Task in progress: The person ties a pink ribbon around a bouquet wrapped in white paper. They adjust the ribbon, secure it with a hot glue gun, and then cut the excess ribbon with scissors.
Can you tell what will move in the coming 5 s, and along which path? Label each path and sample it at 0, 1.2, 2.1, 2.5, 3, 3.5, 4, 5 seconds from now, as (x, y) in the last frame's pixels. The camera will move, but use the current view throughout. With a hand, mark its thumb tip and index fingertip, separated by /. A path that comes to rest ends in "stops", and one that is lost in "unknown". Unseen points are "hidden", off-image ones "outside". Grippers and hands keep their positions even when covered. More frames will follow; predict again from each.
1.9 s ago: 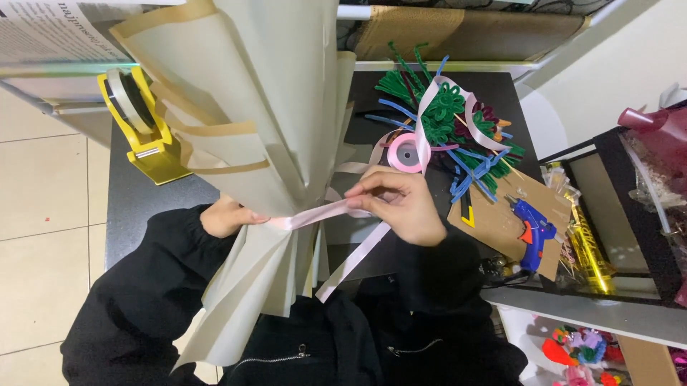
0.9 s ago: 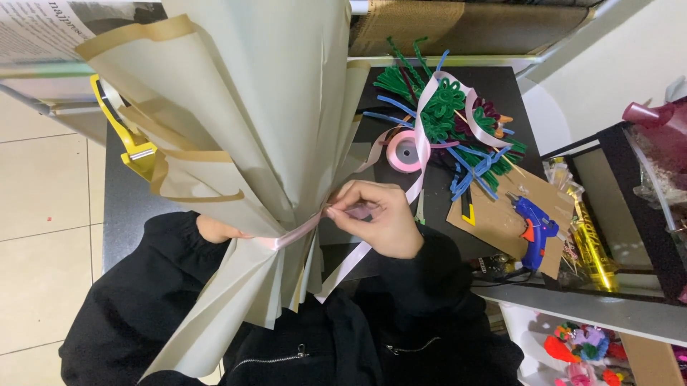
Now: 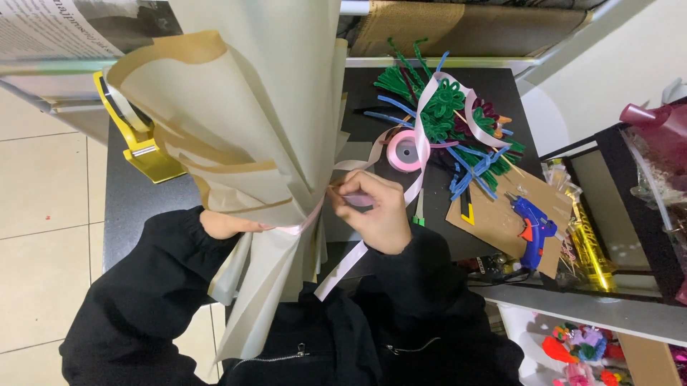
left hand: (244, 248)/(257, 235) (240, 250)/(251, 240) (246, 242)/(255, 233) (249, 241)/(257, 233) (254, 239)/(261, 232) (253, 239)/(260, 233) (251, 242)/(257, 237) (276, 214)/(281, 208)
right hand: (325, 203)/(340, 199) (322, 194)/(334, 193) (328, 198)/(332, 196) (331, 200)/(337, 190) (332, 199)/(329, 193) (334, 201)/(330, 192) (331, 207)/(333, 203) (344, 213)/(340, 203)

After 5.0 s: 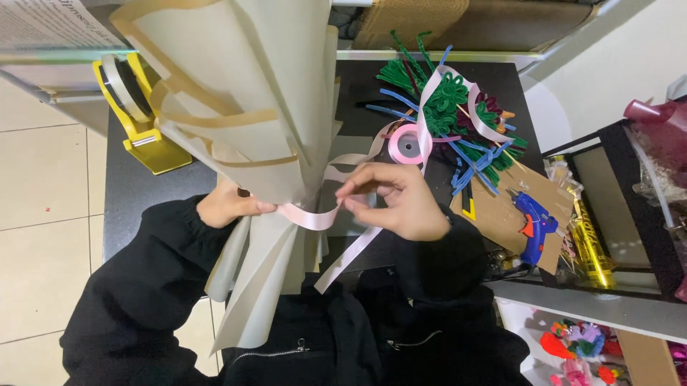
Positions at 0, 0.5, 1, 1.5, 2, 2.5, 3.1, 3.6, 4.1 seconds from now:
bouquet wrapped in white paper: (263, 134) (269, 141) (277, 142) (287, 45) (291, 19) (270, 43) stops
pink ribbon piece: (317, 220) (345, 224) (456, 234) (528, 238) (478, 229) (400, 200) (332, 259) (320, 244) (320, 237)
left hand: (277, 207)/(282, 201) (297, 205)/(305, 175) (305, 183)/(305, 141) (299, 29)/outside (306, 16)/outside (293, 70)/(216, 26) (329, 223)/(338, 227) (329, 217)/(349, 196) (328, 224)/(350, 203)
right hand: (345, 206)/(341, 196) (378, 243)/(377, 214) outside (646, 236)/(678, 228) (558, 210)/(570, 203) (455, 209)/(460, 200) (336, 219)/(341, 208) (411, 240)/(424, 245) (421, 245)/(440, 252)

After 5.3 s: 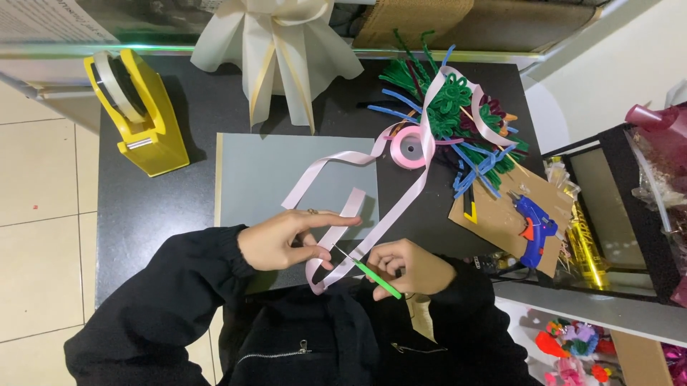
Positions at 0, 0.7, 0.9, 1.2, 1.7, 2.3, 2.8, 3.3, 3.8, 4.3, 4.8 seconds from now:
green-handled scissors: (368, 272) (361, 268) (361, 267) (360, 268) (359, 266) stops
right hand: (371, 299)/(373, 278) (365, 294)/(371, 278) (365, 293)/(372, 278) (363, 296)/(372, 280) (363, 293)/(371, 277) stops

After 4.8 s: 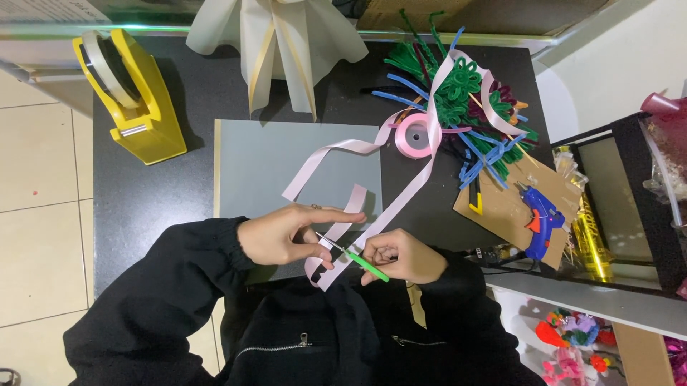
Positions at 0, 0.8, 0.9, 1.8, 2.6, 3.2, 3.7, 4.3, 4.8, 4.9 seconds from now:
pink ribbon piece: (323, 246) (324, 237) (324, 238) (322, 237) (320, 230) (324, 235) (323, 237) (322, 237) (323, 236) (322, 228)
green-handled scissors: (357, 259) (373, 259) (372, 260) (368, 254) (373, 247) (367, 252) (363, 251) (362, 252) (363, 251) (369, 247)
left hand: (329, 251)/(362, 218) (326, 243)/(356, 209) (326, 245)/(359, 209) (325, 245)/(358, 207) (320, 241)/(352, 200) (325, 246)/(357, 207) (326, 247)/(358, 209) (326, 246)/(358, 208) (322, 241)/(355, 201) (321, 237)/(354, 198)
right hand: (360, 284)/(370, 271) (382, 297)/(394, 270) (378, 296)/(390, 269) (374, 285)/(381, 265) (378, 280)/(384, 259) (376, 284)/(383, 263) (369, 281)/(378, 263) (368, 281)/(379, 261) (368, 279)/(380, 261) (376, 275)/(385, 259)

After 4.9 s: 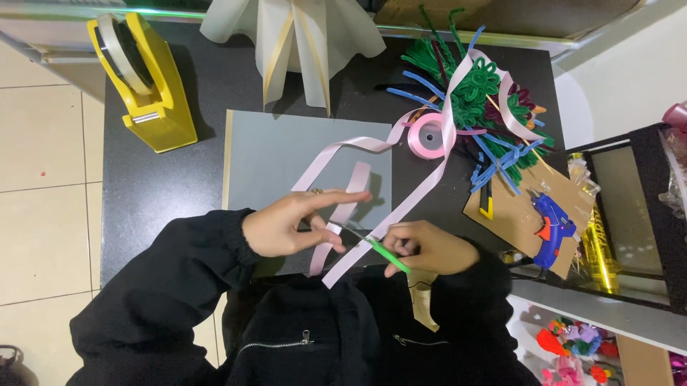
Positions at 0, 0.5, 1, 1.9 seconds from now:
pink ribbon piece: (334, 226) (332, 211) (340, 216) (348, 213)
green-handled scissors: (378, 247) (441, 207) (484, 197) (456, 167)
left hand: (332, 235)/(367, 197) (334, 220)/(356, 170) (335, 228)/(364, 176) (341, 224)/(373, 204)
right hand: (384, 275)/(394, 260) (438, 227)/(443, 221) (470, 208)/(479, 196) (455, 181)/(467, 180)

